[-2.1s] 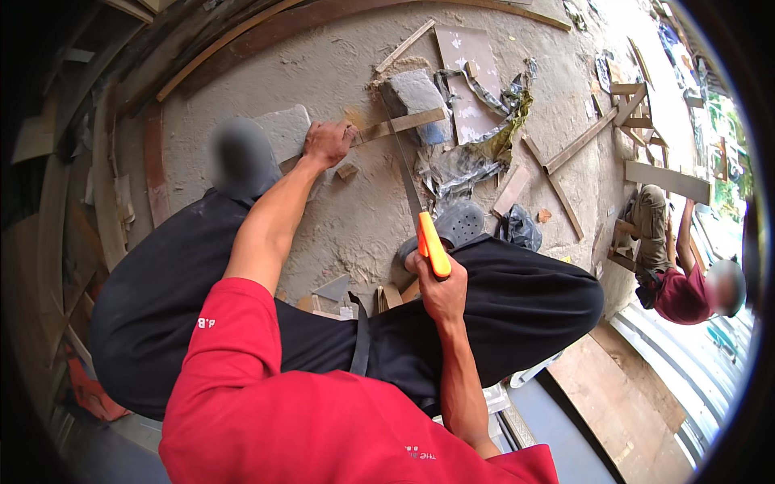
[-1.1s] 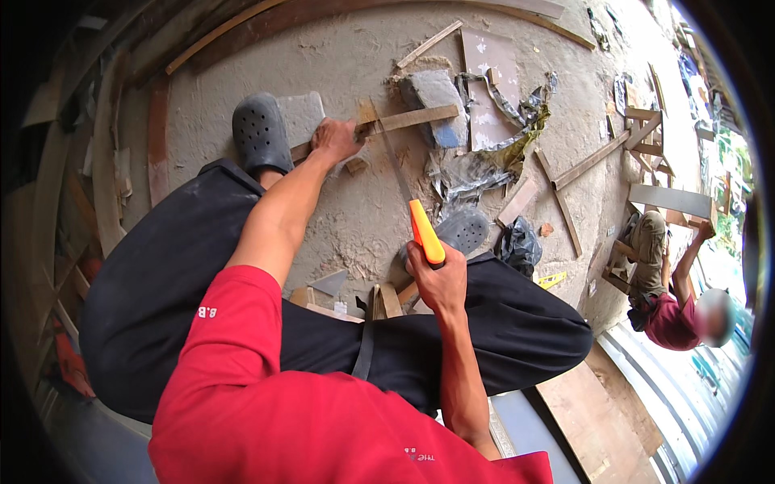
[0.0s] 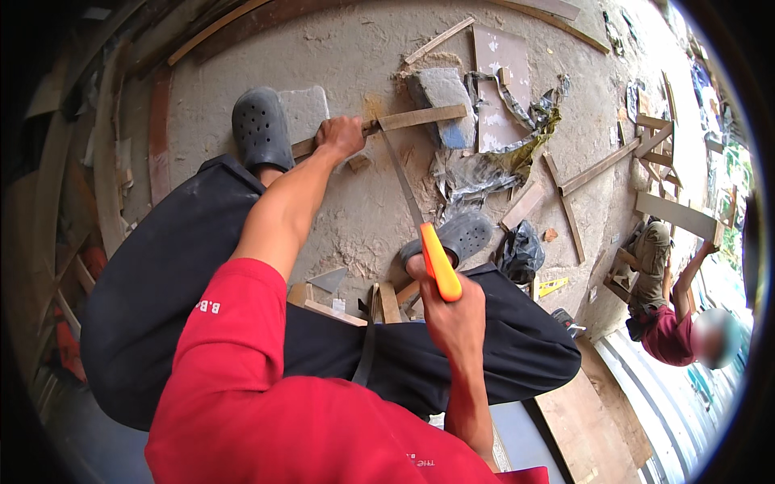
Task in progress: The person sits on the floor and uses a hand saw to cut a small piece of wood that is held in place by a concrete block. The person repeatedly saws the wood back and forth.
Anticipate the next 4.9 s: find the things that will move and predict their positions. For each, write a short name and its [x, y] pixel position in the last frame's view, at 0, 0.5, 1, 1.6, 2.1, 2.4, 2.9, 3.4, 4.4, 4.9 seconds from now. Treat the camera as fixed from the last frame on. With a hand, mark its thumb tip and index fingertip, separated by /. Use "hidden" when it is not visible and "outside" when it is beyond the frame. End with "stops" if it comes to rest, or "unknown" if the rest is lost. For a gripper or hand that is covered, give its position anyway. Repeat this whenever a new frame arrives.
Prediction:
hand saw with orange-yellow handle: [423, 225] [413, 210] [404, 186] [419, 215] [402, 174] [425, 251] [429, 247] [440, 235] [392, 177] [430, 212]
right hand: [424, 277]/[429, 281] [410, 251]/[415, 260] [409, 234]/[411, 242] [419, 269]/[422, 273] [405, 224]/[409, 234] [424, 308]/[426, 309] [427, 296]/[433, 297] [433, 289]/[436, 288] [392, 226]/[397, 232] [429, 251]/[432, 256]

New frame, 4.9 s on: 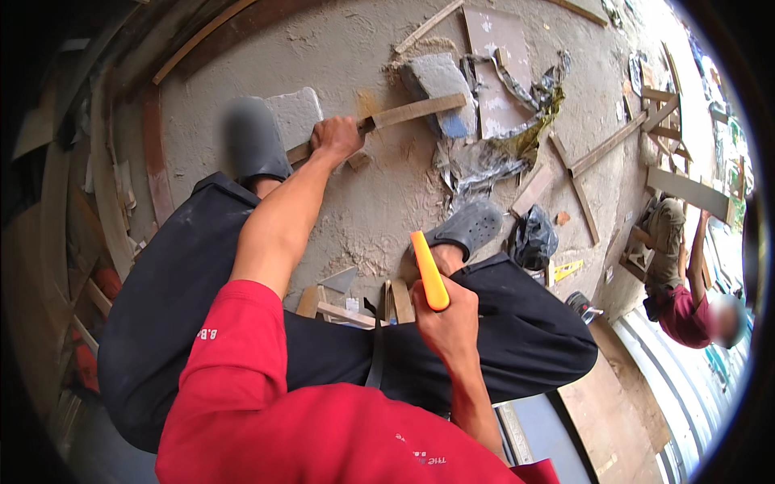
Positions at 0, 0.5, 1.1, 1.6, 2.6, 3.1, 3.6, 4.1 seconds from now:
hand saw with orange-yellow handle: [415, 234] [429, 200] [439, 238] [434, 229] [467, 266] [497, 285] [471, 294] [402, 252]
long wooden strip: [364, 126] [380, 120] [376, 124] [377, 128] [391, 130] [384, 144] [389, 147] [348, 149]
left hand: [353, 139]/[348, 135] [371, 131]/[365, 128] [367, 129]/[358, 127] [366, 136]/[361, 133] [383, 135]/[375, 130] [400, 154]/[383, 143] [399, 154]/[372, 150] [344, 165]/[333, 153]
right hand: [415, 278]/[421, 280] [428, 253]/[434, 248] [439, 283]/[442, 283] [434, 273]/[443, 269] [466, 311]/[471, 307] [494, 334]/[493, 331] [468, 340]/[468, 343] [406, 308]/[413, 308]

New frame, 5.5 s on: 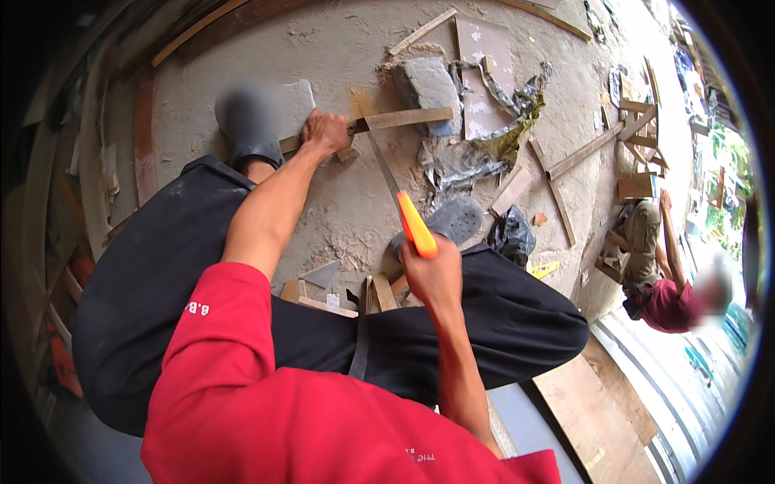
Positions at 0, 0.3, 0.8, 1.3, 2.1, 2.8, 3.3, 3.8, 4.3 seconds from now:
hand saw with orange-yellow handle: [401, 194] [409, 232] [421, 230] [419, 194] [418, 219] [429, 223] [463, 245] [481, 246] [470, 219]
long wooden strip: [356, 126] [362, 134] [367, 138] [375, 130] [375, 138] [380, 140] [400, 138] [410, 139] [407, 124]
left hand: [343, 134]/[340, 129] [353, 139]/[344, 138] [357, 146]/[353, 141] [366, 139]/[360, 133] [365, 146]/[359, 140] [374, 147]/[368, 141] [401, 146]/[390, 140] [414, 145]/[398, 140] [407, 129]/[394, 126]
right hand: [405, 242]/[411, 247] [407, 279]/[412, 285] [422, 276]/[428, 280] [420, 244]/[425, 250] [416, 262]/[420, 267] [426, 270]/[429, 268] [461, 285]/[464, 285] [480, 282]/[481, 275] [465, 267]/[468, 268]

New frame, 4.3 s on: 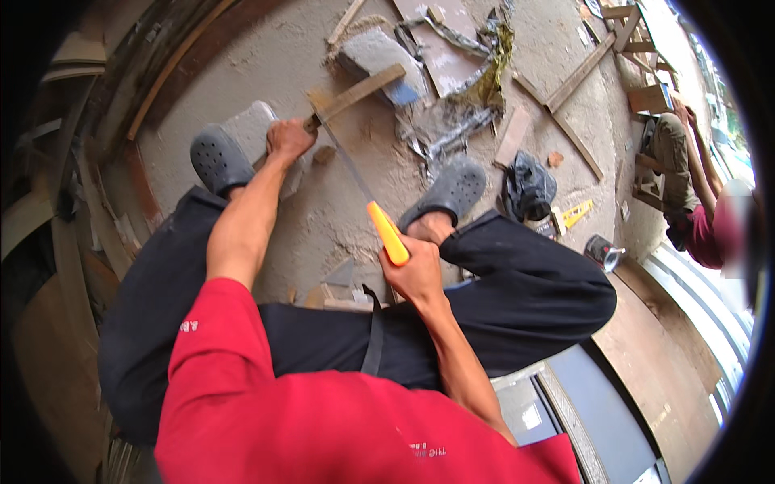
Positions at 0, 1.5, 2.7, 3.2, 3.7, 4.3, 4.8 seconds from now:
hand saw with orange-yellow handle: [372, 204] [289, 282] [296, 266] [276, 233] [270, 227] [288, 216] [305, 203]
long wooden strip: [311, 123] [271, 166] [282, 156] [270, 165] [270, 165] [278, 157] [285, 138]
left hand: [311, 128]/[301, 130] [266, 178]/[263, 172] [275, 170]/[271, 164] [265, 179]/[262, 173] [270, 177]/[262, 172] [277, 169]/[270, 163] [282, 149]/[274, 147]
right hand: [380, 261]/[388, 261] [299, 327]/[310, 325] [308, 318]/[320, 320] [289, 281]/[305, 288] [282, 269]/[297, 272] [301, 254]/[312, 256] [315, 245]/[328, 251]

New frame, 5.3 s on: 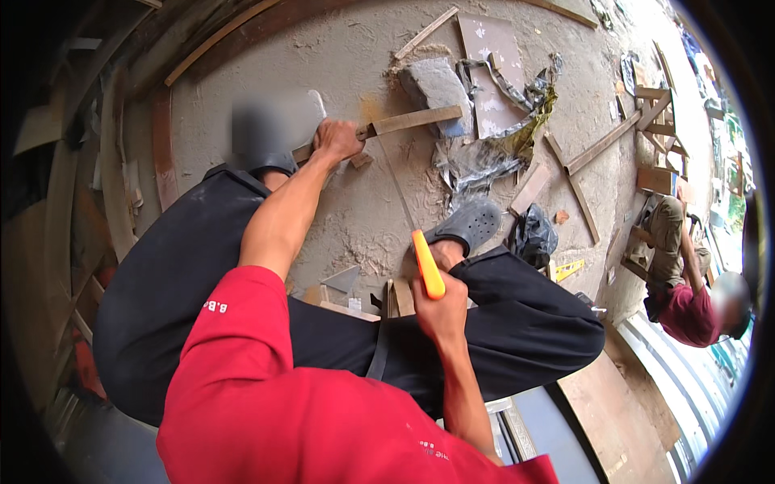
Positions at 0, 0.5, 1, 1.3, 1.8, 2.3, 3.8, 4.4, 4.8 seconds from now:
hand saw with orange-yellow handle: [417, 232] [384, 214] [396, 228] [388, 239] [407, 261] [402, 225] [538, 284] [595, 311] [610, 350]
long wooden strip: [363, 132] [356, 147] [358, 144] [356, 151] [358, 151] [363, 150] hidden [349, 185] [349, 185]
short wooden piece: hidden hidden hidden hidden hidden hidden [467, 159] [519, 98] [583, 259]
left hand: [354, 151]/[347, 148] [343, 153]/[339, 148] [340, 156]/[339, 152] [342, 160]/[341, 156] [348, 155]/[345, 149] [354, 159]/[351, 153] [448, 173]/[444, 150] [530, 116]/[514, 117] [600, 238]/[595, 260]
right hand: [416, 277]/[418, 278] [384, 257]/[394, 263] [396, 272]/[399, 275] [383, 279]/[390, 283] [404, 299]/[406, 299] [406, 268]/[409, 267] [531, 327]/[530, 325] [580, 345]/[571, 352] [578, 385]/[570, 385]

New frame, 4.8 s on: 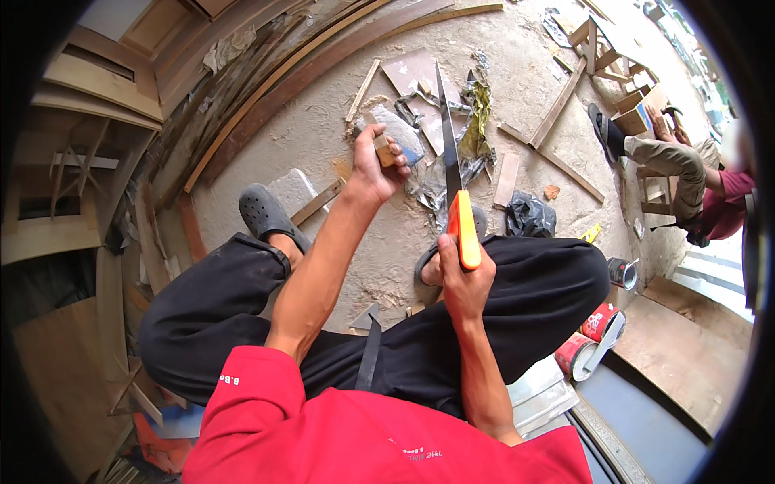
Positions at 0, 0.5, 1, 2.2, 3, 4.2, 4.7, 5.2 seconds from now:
hand saw with orange-yellow handle: [458, 191] [404, 157] [496, 249] [558, 342] [559, 296] [438, 99] [305, 171] [269, 205]
short wooden piece: [379, 145] [376, 172] [445, 220] [477, 259] [312, 209] [312, 167] [270, 216] [247, 250]
left hand: [384, 125]/[388, 140] [386, 159]/[414, 182] [470, 226]/[495, 241] [513, 292]/[521, 289] [318, 223]/[336, 231] [256, 185]/[268, 171] [244, 233]/[247, 227] [232, 267]/[232, 271]
right hand: [444, 239]/[444, 246] [394, 234]/[405, 213] [475, 323]/[490, 306] [527, 389]/[529, 382] [556, 319]/[543, 311] [391, 119]/[409, 120] [303, 202]/[313, 195] [267, 232]/[276, 221]

